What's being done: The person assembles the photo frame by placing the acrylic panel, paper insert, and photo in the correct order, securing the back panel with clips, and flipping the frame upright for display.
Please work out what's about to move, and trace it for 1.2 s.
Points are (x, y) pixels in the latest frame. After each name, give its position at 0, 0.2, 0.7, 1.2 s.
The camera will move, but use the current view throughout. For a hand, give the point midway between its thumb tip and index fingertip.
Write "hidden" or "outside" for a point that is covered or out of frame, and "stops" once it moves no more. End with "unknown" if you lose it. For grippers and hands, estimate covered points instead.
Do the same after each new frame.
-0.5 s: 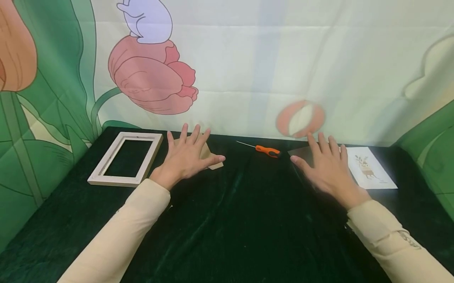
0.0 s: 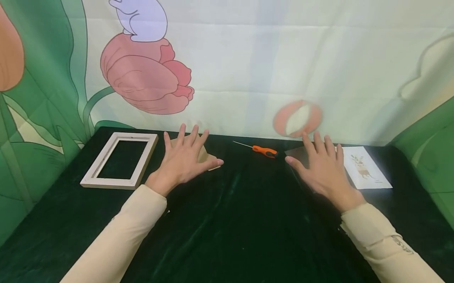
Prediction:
left hand: (215, 145) (216, 144) (210, 141) (205, 140)

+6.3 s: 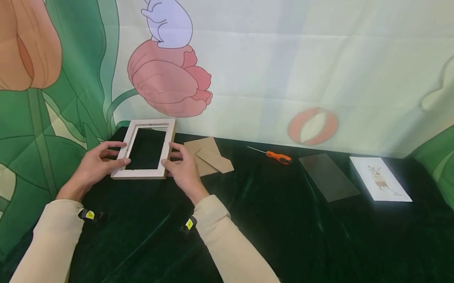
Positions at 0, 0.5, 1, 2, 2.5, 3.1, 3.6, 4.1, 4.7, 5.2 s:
white rectangular photo frame: (145, 149) (148, 145) (148, 141) (175, 133) (198, 131) (229, 144) (252, 159) (263, 175) (264, 187) (264, 195)
left hand: (136, 150) (134, 146) (136, 143) (159, 137) (179, 134) (206, 144) (226, 158) (238, 173) (239, 184) (240, 190)
right hand: (171, 151) (174, 149) (177, 145) (203, 137) (224, 137) (253, 148) (274, 158) (288, 166) (286, 177) (284, 184)

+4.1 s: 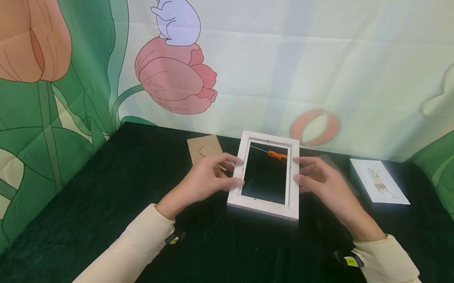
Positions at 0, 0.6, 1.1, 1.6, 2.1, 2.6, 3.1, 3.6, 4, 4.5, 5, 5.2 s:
white rectangular photo frame: (265, 173) (266, 185) (265, 193) (265, 195) (267, 195) (267, 198) stops
left hand: (241, 170) (241, 182) (242, 188) stops
right hand: (290, 165) (287, 176) (285, 183) (284, 186) (284, 187) (283, 189) (283, 189) (283, 189) (284, 187) (287, 184) (309, 165) (318, 161)

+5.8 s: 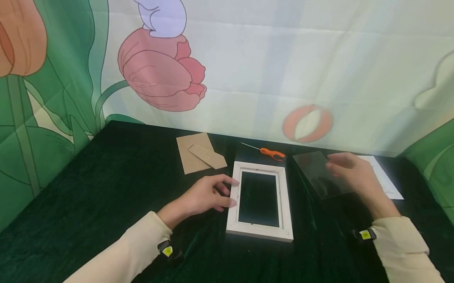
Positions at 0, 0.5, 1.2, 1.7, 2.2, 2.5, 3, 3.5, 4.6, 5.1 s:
clear acrylic panel: (321, 174) (321, 174) (321, 174) (321, 175) (321, 173) (328, 173) (323, 169) (300, 171) (280, 174) (268, 179)
right hand: (320, 158) (325, 162) (325, 170) (325, 171) (327, 169) (334, 164) (329, 155) (311, 148) (290, 164) (281, 170)

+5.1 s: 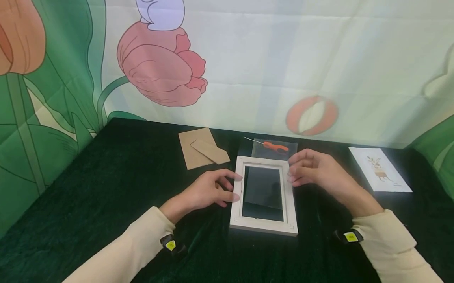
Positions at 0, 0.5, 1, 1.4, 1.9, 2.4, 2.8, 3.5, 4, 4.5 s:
clear acrylic panel: (271, 175) (268, 179) (268, 181) (268, 182) (265, 186) (264, 187) (264, 188) stops
right hand: (285, 164) (280, 170) (280, 171) (280, 171) (279, 176) (279, 178) (278, 178) (276, 178) (277, 167) (278, 166)

